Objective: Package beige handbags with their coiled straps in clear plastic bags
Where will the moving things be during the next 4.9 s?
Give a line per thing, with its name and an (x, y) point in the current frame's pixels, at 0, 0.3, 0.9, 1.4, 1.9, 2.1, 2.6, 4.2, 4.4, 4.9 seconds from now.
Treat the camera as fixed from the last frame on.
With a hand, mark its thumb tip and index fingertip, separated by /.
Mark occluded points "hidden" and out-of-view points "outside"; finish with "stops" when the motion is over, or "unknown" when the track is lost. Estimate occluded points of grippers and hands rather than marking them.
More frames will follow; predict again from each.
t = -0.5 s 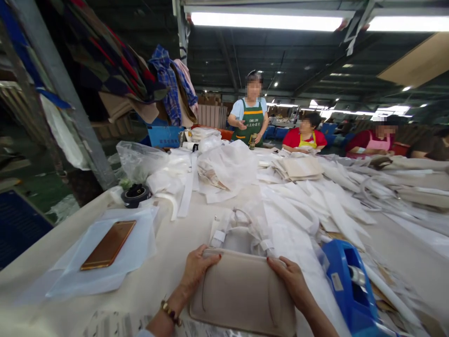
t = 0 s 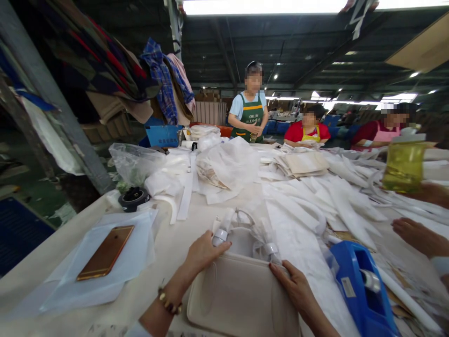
beige handbag with coiled straps: (242, 284) (241, 282) (240, 281) (243, 281) (242, 279) (243, 280) (241, 274) (243, 271) (241, 267) (243, 256)
translucent white wrapping strip: hidden hidden hidden hidden hidden hidden hidden hidden (246, 210) (240, 202)
left hand: (228, 246)/(216, 242) (225, 245)/(223, 241) (232, 239)/(226, 238) (234, 235)/(231, 227) (256, 262)/(251, 265) (251, 260)/(250, 265) (243, 256)/(246, 260) (244, 223)/(244, 228) (244, 223)/(246, 227) (241, 222)/(247, 214)
right hand: (273, 264)/(277, 276) (272, 266)/(278, 278) (272, 265)/(278, 278) (272, 264)/(277, 277) (261, 253)/(267, 252) (261, 249)/(260, 251) (265, 280)/(253, 261) (315, 262)/(310, 254) (269, 216)/(263, 219) (246, 211)/(246, 209)

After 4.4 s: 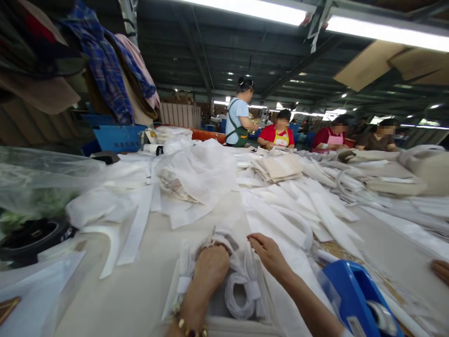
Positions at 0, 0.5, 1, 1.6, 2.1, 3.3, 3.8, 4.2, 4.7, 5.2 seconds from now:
beige handbag with coiled straps: (219, 323) (221, 301) (224, 317) (224, 323) (224, 323) (224, 323) (224, 323) (224, 323) (224, 323) outside
translucent white wrapping strip: (222, 232) (214, 221) (213, 230) (222, 247) (213, 250) (226, 218) (212, 248) (217, 247) (223, 245) (223, 245)
left hand: (219, 253)/(223, 256) (216, 251)/(223, 236) (215, 249)/(220, 253) (218, 238)/(217, 244) (205, 231)/(210, 240) (209, 229)/(213, 239) (193, 226)/(197, 223) (207, 228)/(209, 226) outside/(226, 313) outside/(230, 329)
right hand: (251, 238)/(244, 243) (223, 232)/(223, 228) (227, 233)/(226, 234) (233, 257)/(226, 256) (226, 255)/(218, 259) (239, 204)/(232, 200) (218, 317)/(200, 298) outside/(201, 307) outside outside

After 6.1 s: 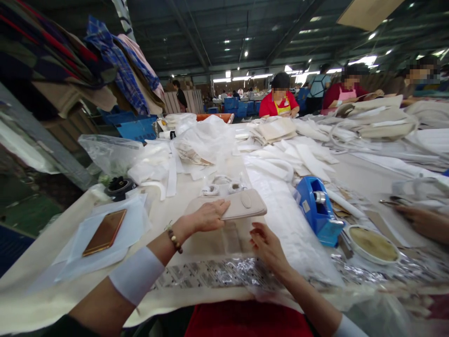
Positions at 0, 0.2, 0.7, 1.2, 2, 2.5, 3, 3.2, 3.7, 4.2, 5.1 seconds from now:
beige handbag with coiled straps: (228, 201) (227, 199) (229, 196) (230, 199) (229, 206) (229, 218) (227, 225) stops
translucent white wrapping strip: (237, 238) (232, 236) (232, 237) (233, 237) (225, 256) (225, 260) (225, 266) (222, 231) (224, 223) (223, 217) (221, 201)
left hand: (221, 221)/(229, 207) (222, 216)/(230, 205) (223, 213)/(232, 200) (224, 215)/(229, 203) (223, 226)/(230, 209) (224, 242)/(230, 215) (230, 254)/(232, 222) (223, 245)/(232, 225) (215, 179)/(207, 180) (224, 160)/(224, 164) (224, 201)/(225, 208)
right hand: (255, 228)/(250, 223) (242, 230)/(236, 220) (237, 218)/(229, 212) (247, 234)/(232, 229) (233, 250)/(225, 254) unknown

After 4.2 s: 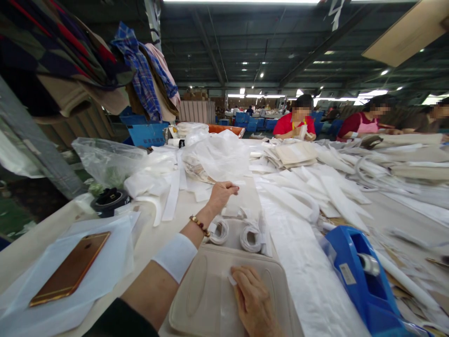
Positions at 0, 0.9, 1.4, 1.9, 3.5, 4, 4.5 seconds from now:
translucent white wrapping strip: (232, 281) (229, 249) (231, 257) (234, 265) (232, 285) (232, 290) outside
left hand: (238, 189)/(237, 194) (234, 248)/(234, 258) unknown

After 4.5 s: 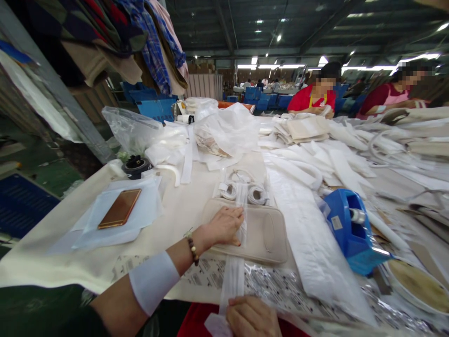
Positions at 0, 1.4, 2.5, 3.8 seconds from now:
translucent white wrapping strip: (236, 260) (240, 222) stops
left hand: (237, 246)/(243, 220) (238, 242)/(234, 247) (239, 231)/(246, 222) (242, 232)/(246, 221)
right hand: (235, 313)/(226, 324) (243, 204)/(245, 214) (383, 232)/(374, 244) unknown

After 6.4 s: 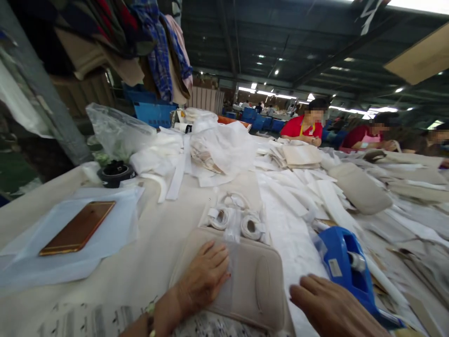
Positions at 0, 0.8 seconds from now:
right hand: (307, 303)/(301, 316) (239, 220)/(239, 214)

